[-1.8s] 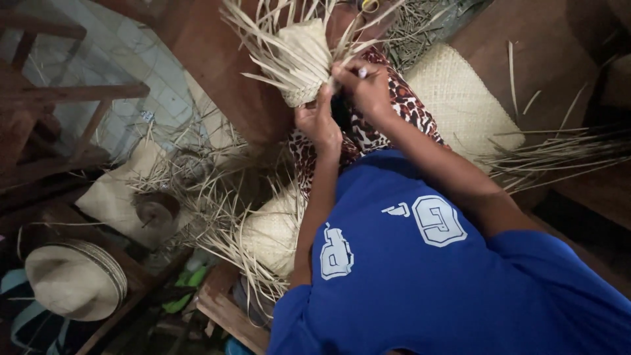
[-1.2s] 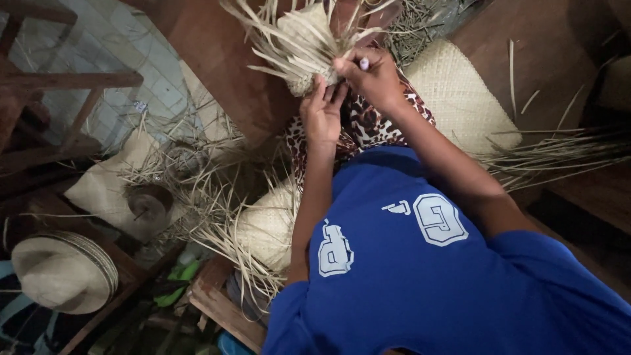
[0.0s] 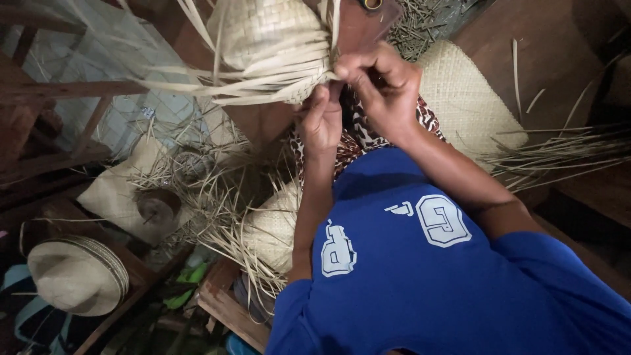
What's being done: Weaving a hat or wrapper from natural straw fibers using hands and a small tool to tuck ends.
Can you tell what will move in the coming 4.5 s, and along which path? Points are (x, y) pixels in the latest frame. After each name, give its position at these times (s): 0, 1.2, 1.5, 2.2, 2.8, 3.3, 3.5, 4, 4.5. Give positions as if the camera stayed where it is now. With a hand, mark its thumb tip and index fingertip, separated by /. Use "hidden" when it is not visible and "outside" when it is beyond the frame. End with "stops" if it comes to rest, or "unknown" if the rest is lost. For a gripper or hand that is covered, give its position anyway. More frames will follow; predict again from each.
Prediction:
partly woven straw piece: (273, 47) (257, 64) (261, 64) (255, 65) (268, 56) (263, 57) (255, 59) (264, 57) (272, 54)
left hand: (324, 96)/(302, 74) (317, 116)/(288, 92) (315, 116)/(285, 91) (309, 122)/(279, 102) (315, 127)/(279, 109) (318, 127)/(265, 108) (316, 127)/(267, 108) (313, 129)/(273, 111) (317, 122)/(304, 123)
right hand: (341, 68)/(343, 71) (347, 96)/(346, 94) (348, 99)/(346, 97) (346, 85)/(343, 86) (366, 81)/(365, 100) (355, 86)/(366, 79) (351, 98)/(345, 97) (349, 97)/(354, 105) (343, 95)/(348, 98)

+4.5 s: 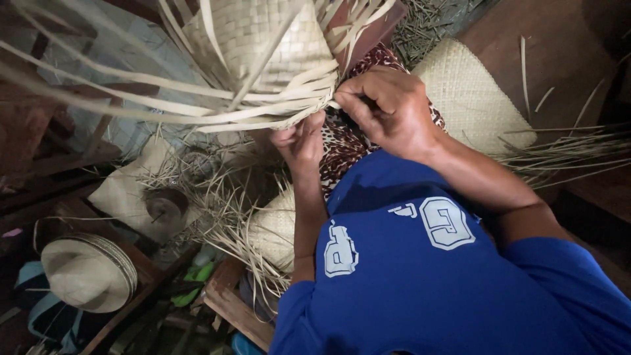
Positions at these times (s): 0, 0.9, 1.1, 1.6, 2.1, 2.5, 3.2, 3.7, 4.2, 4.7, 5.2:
partly woven straw piece: (271, 57) (286, 61) (281, 62) (267, 63) (258, 54) (260, 52) (274, 49) (274, 49) (275, 45) (265, 47) (252, 51)
small lilac tool: hidden hidden hidden (316, 24) hidden hidden hidden hidden hidden (332, 100) (324, 104)
left hand: (317, 124)/(304, 124) (301, 87)/(300, 90) (298, 87)/(294, 91) (290, 89)/(283, 79) (255, 85)/(258, 78) (253, 82)/(256, 73) (297, 82)/(284, 69) (298, 73)/(290, 69) (286, 73)/(286, 70) (298, 76)/(288, 63) (301, 75)/(285, 64)
right hand: (341, 96)/(346, 99) (309, 74)/(303, 77) (298, 68)/(299, 68) (269, 59)/(266, 46) (290, 28)/(296, 33) (283, 38)/(278, 44) (286, 47)/(264, 37) (285, 50)/(284, 54) (294, 28)/(297, 31) (304, 53)/(301, 50) (308, 51)/(302, 46)

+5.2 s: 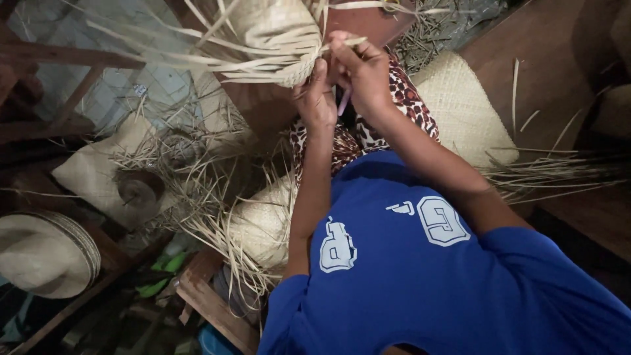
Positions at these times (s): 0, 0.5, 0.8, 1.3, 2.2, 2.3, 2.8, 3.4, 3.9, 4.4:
partly woven straw piece: (278, 35) (277, 37) (272, 36) (264, 38) (277, 46) (277, 46) (273, 51) (283, 53) (274, 51) (295, 47)
small lilac tool: (344, 101) (352, 104) hidden hidden hidden hidden hidden hidden (409, 131) hidden
left hand: (322, 68)/(308, 55) (326, 79)/(308, 64) (328, 80)/(306, 60) (326, 94)/(309, 97) (327, 110)/(299, 86) (328, 111)/(292, 89) (323, 112)/(288, 88) (327, 112)/(301, 98) (326, 113)/(300, 95) (329, 104)/(317, 126)
right hand: (337, 44)/(331, 39) (341, 50)/(339, 25) (342, 57)/(352, 44) (337, 75)/(338, 75) (356, 92)/(358, 93) (355, 91)/(357, 93) (356, 80)/(356, 76) (362, 83)/(367, 74) (364, 98)/(360, 98) (357, 86)/(358, 81)

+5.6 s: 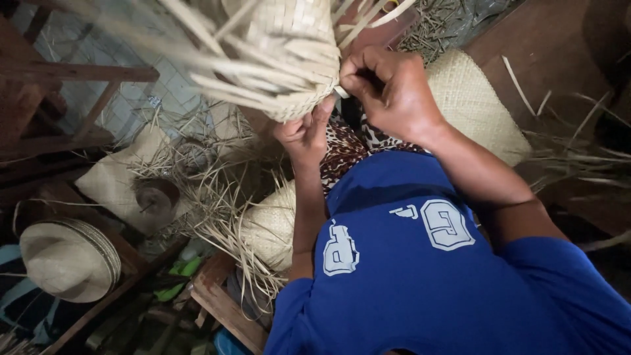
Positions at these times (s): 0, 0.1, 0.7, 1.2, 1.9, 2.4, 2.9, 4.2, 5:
partly woven straw piece: (288, 57) (276, 54) (287, 53) (285, 49) (275, 62) (272, 49) (179, 37) (263, 46) (266, 45)
small lilac tool: hidden hidden hidden hidden (321, 34) (317, 28) hidden (359, 24) (359, 24)
left hand: (322, 107)/(317, 103) (318, 104)/(310, 95) (318, 108)/(313, 108) (306, 96)/(297, 84) (293, 85)/(283, 92) (295, 88)/(284, 77) (192, 90)/(192, 86) (294, 79)/(280, 68) (298, 73)/(300, 69)
right hand: (348, 82)/(346, 83) (341, 83)/(338, 78) (345, 84)/(353, 60) (317, 73)/(309, 69) (286, 48)/(281, 50) (271, 56)/(264, 35) outside/(382, 1) (301, 60)/(293, 56) (297, 64)/(303, 64)

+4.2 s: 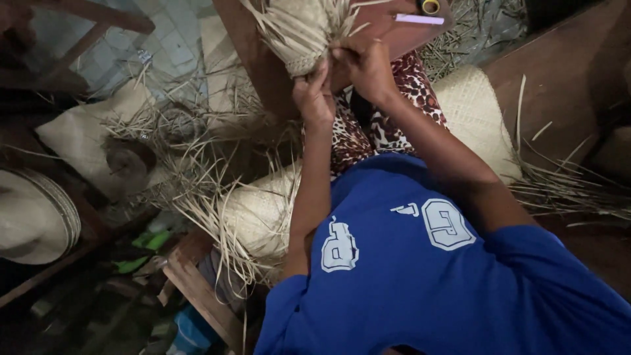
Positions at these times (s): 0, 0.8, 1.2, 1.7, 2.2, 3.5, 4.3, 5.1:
partly woven straw piece: (301, 32) (305, 30) (300, 34) (290, 19) (271, 28) (292, 41) (299, 39) (304, 39)
left hand: (322, 72)/(310, 58) (330, 66)/(332, 62) (326, 65)/(331, 59) (326, 66)/(329, 69) (324, 102)/(264, 75) (328, 87)/(318, 95) (326, 78)/(316, 89) (324, 73)/(306, 61)
right hand: (339, 53)/(332, 48) (334, 57)/(340, 58) (349, 50)/(349, 46) (366, 44)/(363, 15) (374, 78)/(381, 79) (367, 61)/(364, 64) (353, 54)/(358, 38) (343, 42)/(334, 47)

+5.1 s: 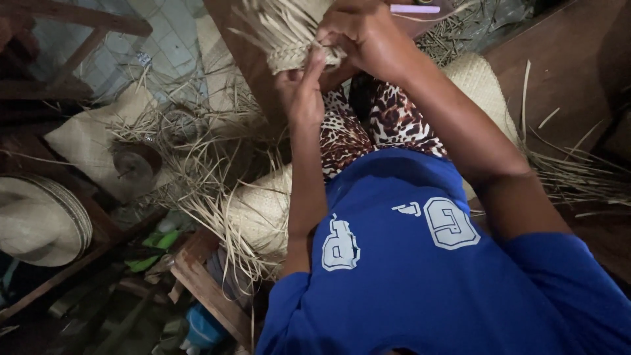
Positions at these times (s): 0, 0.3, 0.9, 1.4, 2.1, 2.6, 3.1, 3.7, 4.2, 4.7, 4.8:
partly woven straw piece: (296, 32) (307, 31) (298, 28) (299, 19) (278, 20) (284, 23) (289, 20) (296, 22) (304, 29) stops
left hand: (319, 65)/(300, 54) (328, 61)/(312, 47) (322, 65)/(315, 62) (319, 55)/(314, 52) (327, 57)/(328, 50) (333, 64)/(323, 50) (332, 80)/(312, 75) (334, 90)/(317, 77) (339, 91)/(325, 77) (339, 92)/(326, 73) (338, 93)/(323, 77)
right hand: (335, 32)/(326, 38) (314, 14)/(313, 13) (311, 17)/(305, 9) (341, 36)/(336, 30) (344, 45)/(342, 37) (352, 41)/(351, 28) (362, 52)/(363, 54) (364, 67)/(368, 75) (368, 69)/(372, 74) (367, 71)/(368, 73) (366, 73)/(367, 76)

